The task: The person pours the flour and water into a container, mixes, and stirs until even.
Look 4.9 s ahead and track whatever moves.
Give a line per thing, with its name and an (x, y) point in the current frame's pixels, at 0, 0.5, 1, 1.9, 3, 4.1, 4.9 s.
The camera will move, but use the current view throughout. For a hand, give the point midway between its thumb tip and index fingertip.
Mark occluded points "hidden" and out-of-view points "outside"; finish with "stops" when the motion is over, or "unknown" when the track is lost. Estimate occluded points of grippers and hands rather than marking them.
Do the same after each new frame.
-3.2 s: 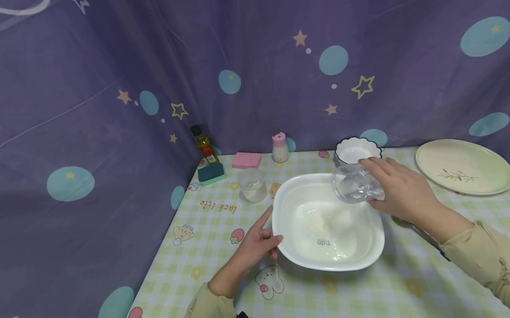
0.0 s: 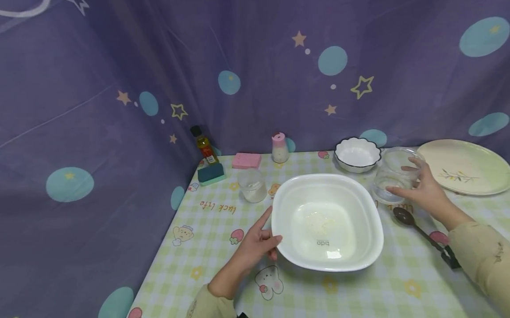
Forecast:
dark brown long-handled spoon: (419, 230) (419, 230) (419, 230) (419, 229) (418, 213) (371, 195) (338, 209)
right hand: (396, 170) (411, 180) (419, 204) (426, 243) (440, 229) (393, 194) (350, 201)

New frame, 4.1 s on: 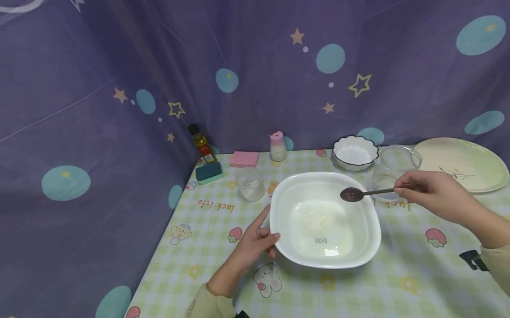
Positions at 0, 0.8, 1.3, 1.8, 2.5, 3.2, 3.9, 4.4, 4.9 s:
dark brown long-handled spoon: (369, 193) (336, 207) (332, 211) (328, 206) (346, 227) (322, 209) (339, 226) (328, 210) (341, 210)
right hand: (390, 192) (348, 199) (339, 204) (333, 201) (347, 218) (330, 209) (345, 222) (335, 210) (349, 209)

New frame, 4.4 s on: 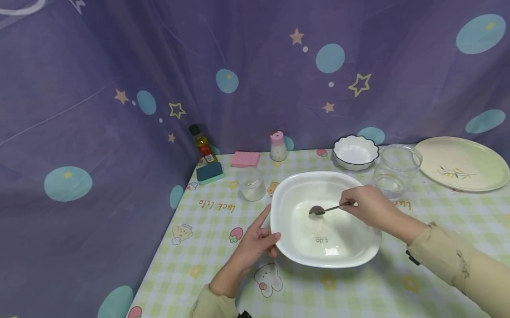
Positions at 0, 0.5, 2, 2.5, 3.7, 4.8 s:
dark brown long-handled spoon: (328, 209) (341, 209) (331, 199) (351, 215) (318, 200) (339, 225)
right hand: (335, 209) (349, 208) (337, 201) (356, 211) (329, 203) (347, 221)

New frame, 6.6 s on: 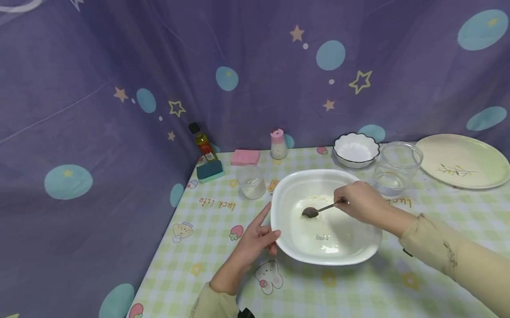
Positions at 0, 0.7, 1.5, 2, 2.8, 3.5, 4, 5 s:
dark brown long-handled spoon: (321, 209) (335, 212) (315, 214) (329, 200) (340, 228) (316, 215) (330, 197) (330, 228)
right hand: (331, 207) (347, 214) (331, 213) (343, 201) (349, 221) (328, 209) (342, 197) (344, 221)

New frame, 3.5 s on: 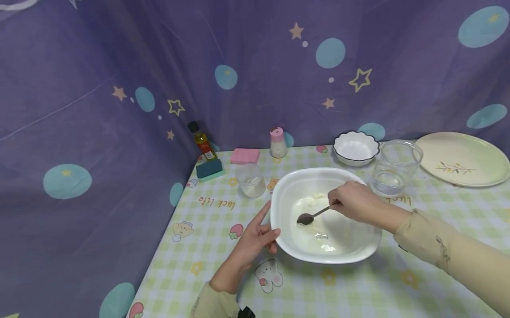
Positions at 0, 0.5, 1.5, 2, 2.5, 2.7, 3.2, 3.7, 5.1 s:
dark brown long-handled spoon: (316, 214) (330, 195) (330, 226) (320, 210) (344, 204) (349, 219) (326, 218) (331, 209) (322, 217)
right hand: (328, 208) (342, 195) (344, 219) (336, 206) (357, 203) (360, 213) (342, 215) (346, 208) (333, 212)

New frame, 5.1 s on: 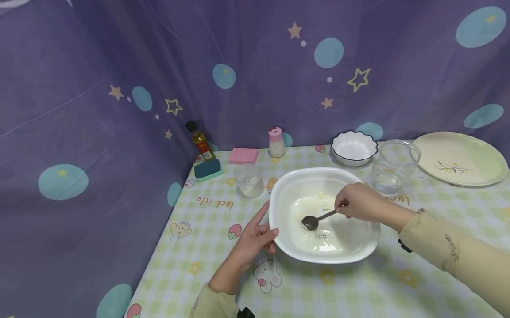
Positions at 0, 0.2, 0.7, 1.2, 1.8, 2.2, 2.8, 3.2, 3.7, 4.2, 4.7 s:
dark brown long-handled spoon: (321, 217) (318, 210) (337, 199) (343, 225) (324, 200) (334, 194) (351, 220) (327, 219) (336, 195) (345, 220) (329, 206)
right hand: (332, 212) (328, 207) (349, 198) (351, 217) (336, 201) (345, 194) (357, 212) (338, 215) (347, 196) (354, 214) (342, 206)

